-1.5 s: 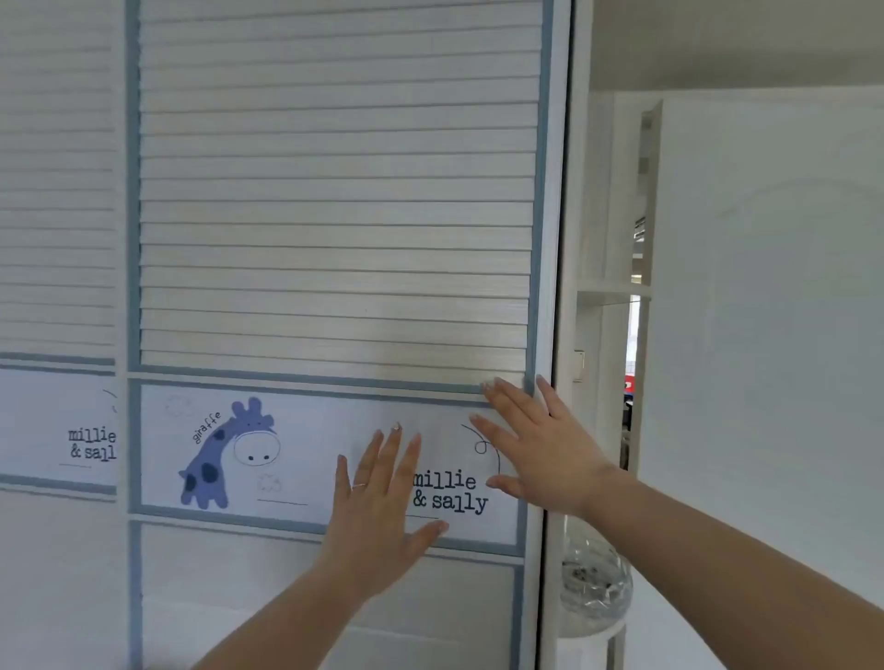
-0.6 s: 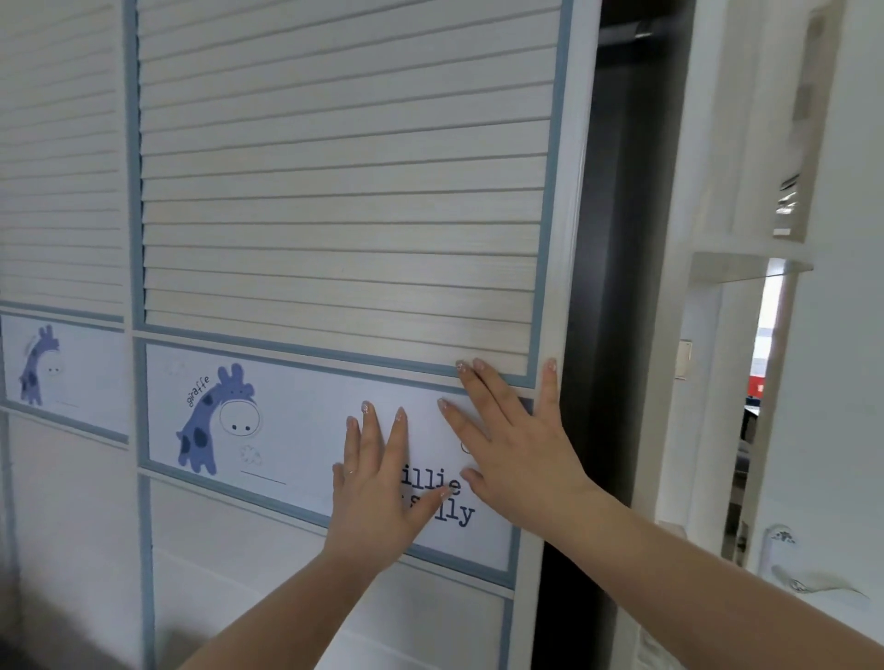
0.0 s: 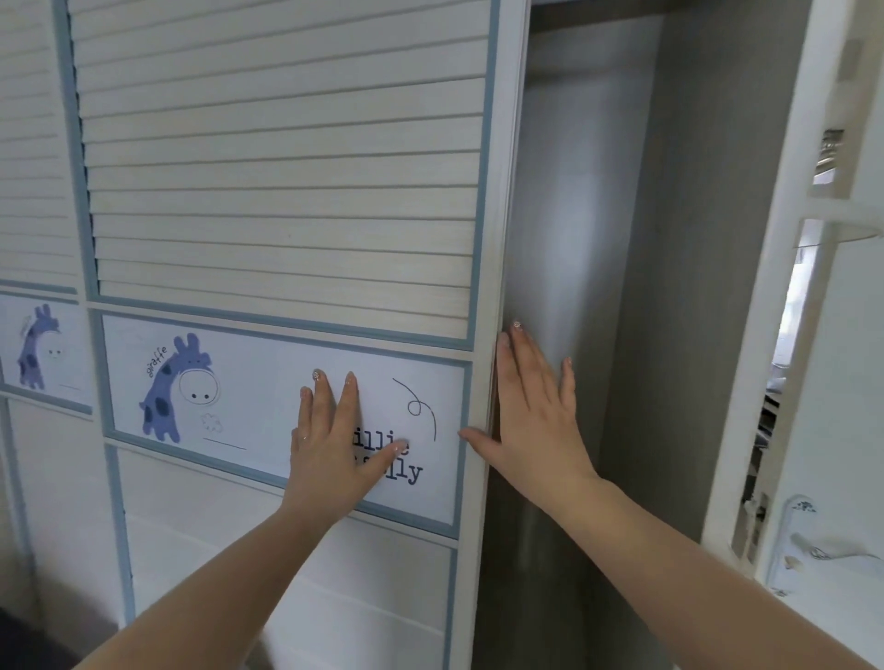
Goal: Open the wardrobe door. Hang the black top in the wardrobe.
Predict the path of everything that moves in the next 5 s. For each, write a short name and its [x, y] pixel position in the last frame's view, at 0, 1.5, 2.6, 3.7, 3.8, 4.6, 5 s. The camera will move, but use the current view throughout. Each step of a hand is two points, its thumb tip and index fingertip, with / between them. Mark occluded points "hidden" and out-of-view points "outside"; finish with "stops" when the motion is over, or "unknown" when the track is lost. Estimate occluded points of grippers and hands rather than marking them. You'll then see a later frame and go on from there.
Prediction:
white louvered sliding wardrobe door with giraffe panel: [283, 311] [127, 300] [127, 299] outside hidden hidden hidden
left hand: [406, 439]/[346, 372] [253, 414]/[221, 357] [199, 404]/[182, 361] unknown
right hand: [457, 425]/[501, 332] [225, 383]/[244, 317] [175, 378]/[194, 317] unknown

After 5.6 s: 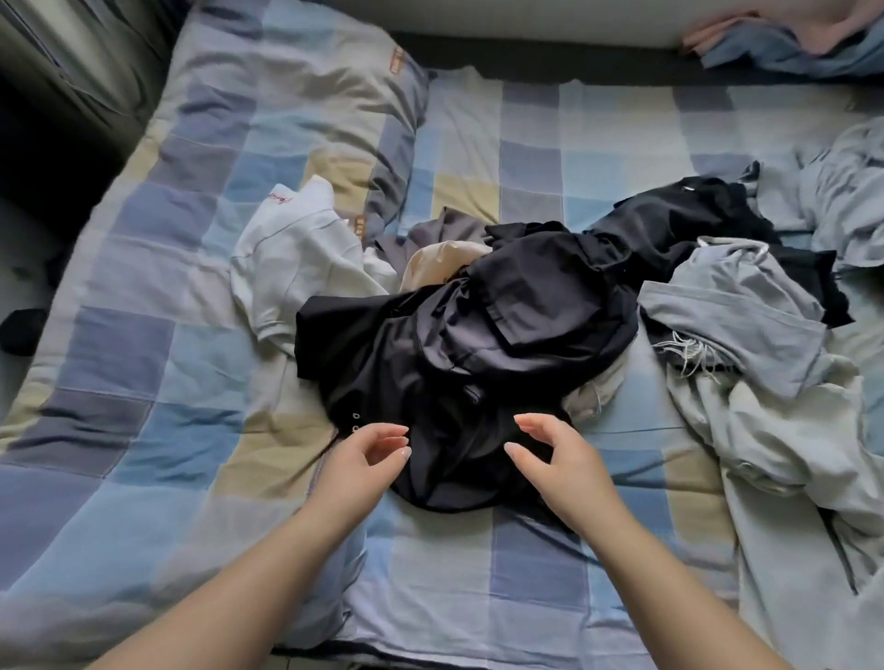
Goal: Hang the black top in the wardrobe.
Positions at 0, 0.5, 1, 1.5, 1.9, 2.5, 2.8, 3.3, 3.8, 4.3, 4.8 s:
black top with printed neck label: [525, 315] [525, 315] [523, 321] [530, 327] [498, 367] [401, 286] [236, 103] outside outside hidden hidden
left hand: [405, 454]/[409, 434] [371, 410]/[343, 382] [421, 400]/[420, 382] [489, 307]/[501, 266] [520, 134]/[585, 93] unknown
right hand: [505, 445]/[510, 417] [457, 424]/[472, 388] [458, 375]/[456, 375] [491, 293]/[490, 290] [543, 334]/[552, 234] unknown

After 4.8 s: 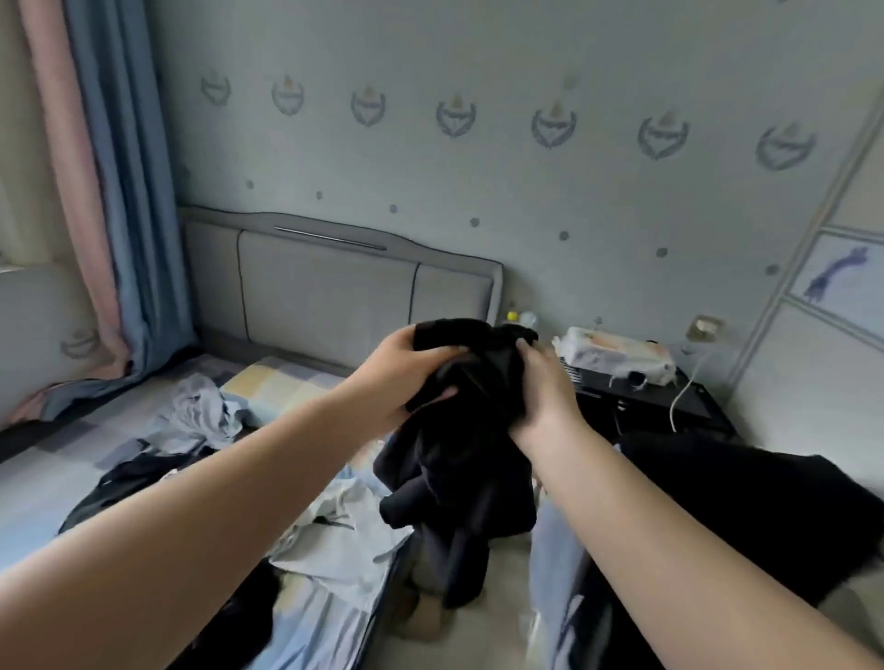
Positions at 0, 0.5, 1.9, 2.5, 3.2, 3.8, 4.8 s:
black top with printed neck label: [463, 449] [826, 550] outside outside outside outside outside
left hand: [466, 350]/[478, 342] outside/[877, 342] outside outside outside outside outside
right hand: [502, 334]/[489, 335] [850, 416]/[849, 405] outside outside outside outside outside

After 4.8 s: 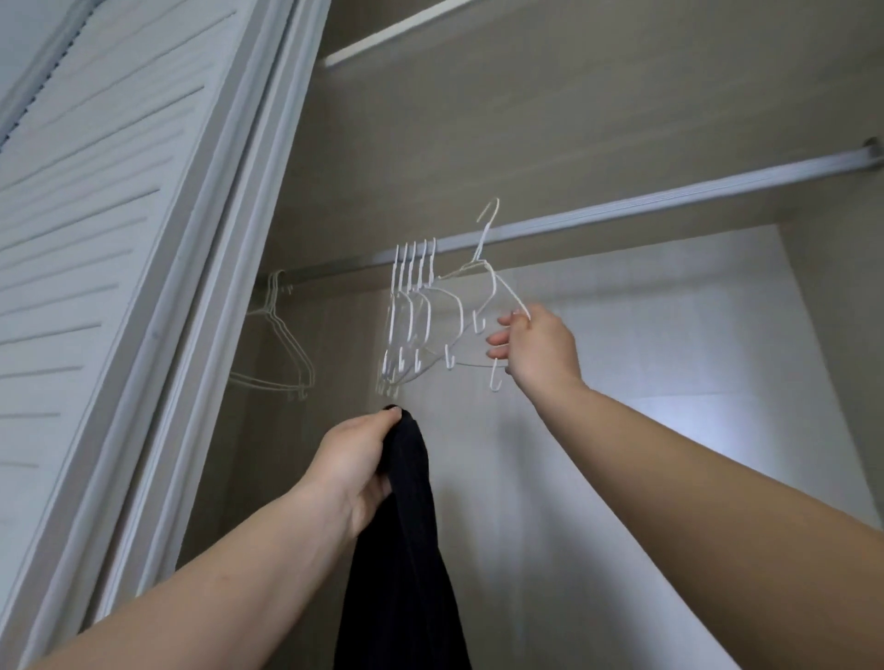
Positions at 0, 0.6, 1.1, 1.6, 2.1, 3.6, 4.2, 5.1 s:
black top with printed neck label: [403, 566] outside outside outside outside outside outside outside
white wire hanger: [472, 311] [525, 511] [498, 621] [516, 652] outside outside outside [596, 610]
left hand: [404, 414]/[413, 419] [434, 533]/[442, 544] [324, 616]/[332, 594] [314, 613]/[307, 617] [384, 615]/[371, 638] [422, 646]/outside outside [511, 599]/[491, 624]
right hand: [523, 313]/[501, 322] [642, 528]/[614, 536] [680, 662]/[649, 664] outside outside outside outside outside

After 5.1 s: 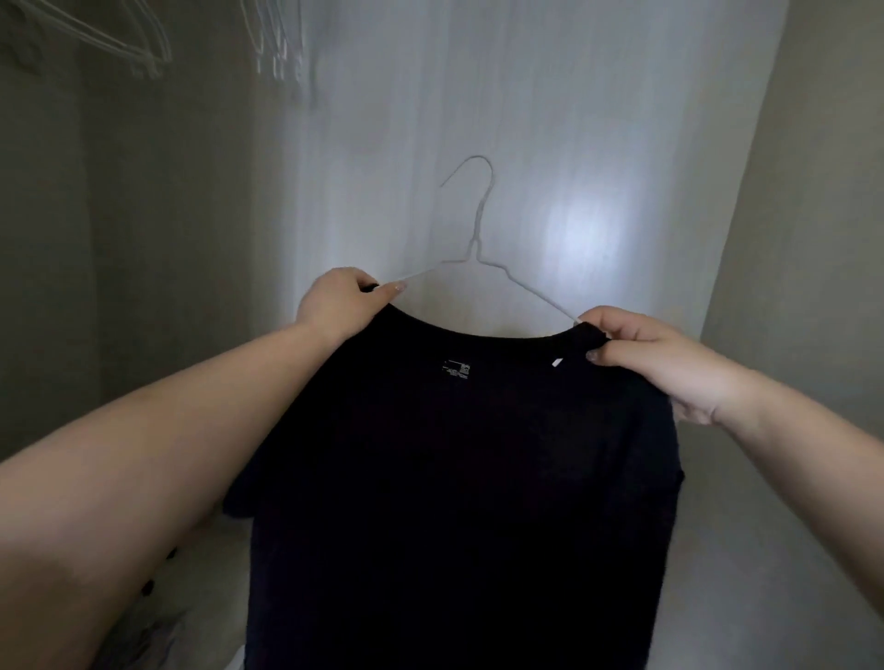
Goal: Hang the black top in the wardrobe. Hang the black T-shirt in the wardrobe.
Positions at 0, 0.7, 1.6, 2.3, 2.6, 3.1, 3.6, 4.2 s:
black top with printed neck label: [456, 497] [795, 266] outside outside outside hidden hidden hidden
white wire hanger: [477, 276] outside outside outside hidden hidden hidden hidden
left hand: [403, 277]/[383, 301] [864, 100]/[803, 71] outside [631, 31]/[653, 43] [393, 145]/[415, 163] unknown
right hand: [587, 360]/[568, 353] outside outside outside [467, 58]/[463, 29] unknown

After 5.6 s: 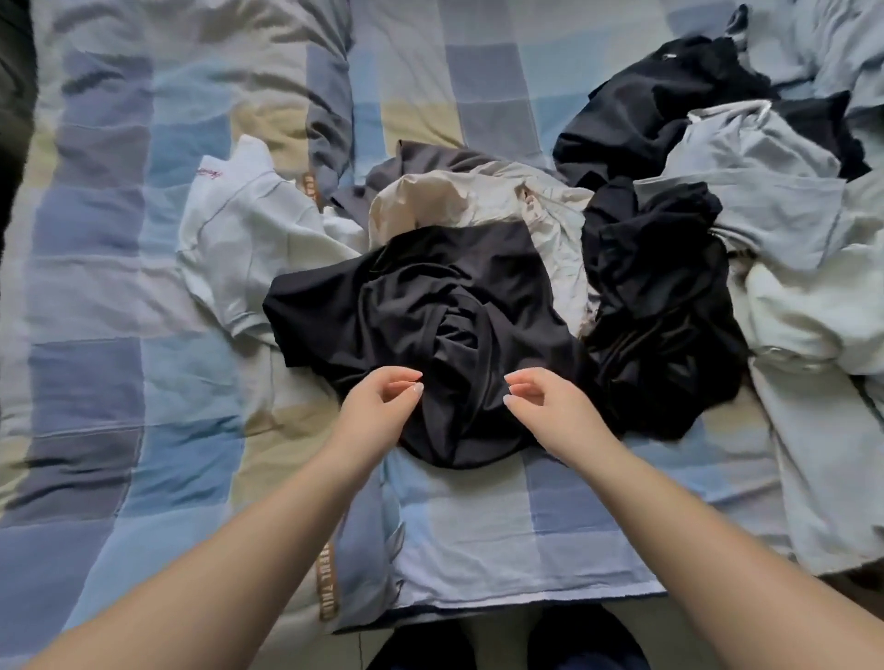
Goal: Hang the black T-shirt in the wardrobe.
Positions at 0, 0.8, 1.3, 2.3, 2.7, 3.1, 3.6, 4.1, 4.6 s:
black T-shirt with white tag and small chest motifs: [435, 338] [452, 334] [579, 345] hidden hidden hidden hidden hidden hidden
left hand: [420, 386]/[426, 375] [405, 337]/[394, 319] [471, 283]/[485, 225] unknown
right hand: [505, 396]/[500, 378] [528, 368]/[530, 350] [754, 209]/[700, 117] unknown

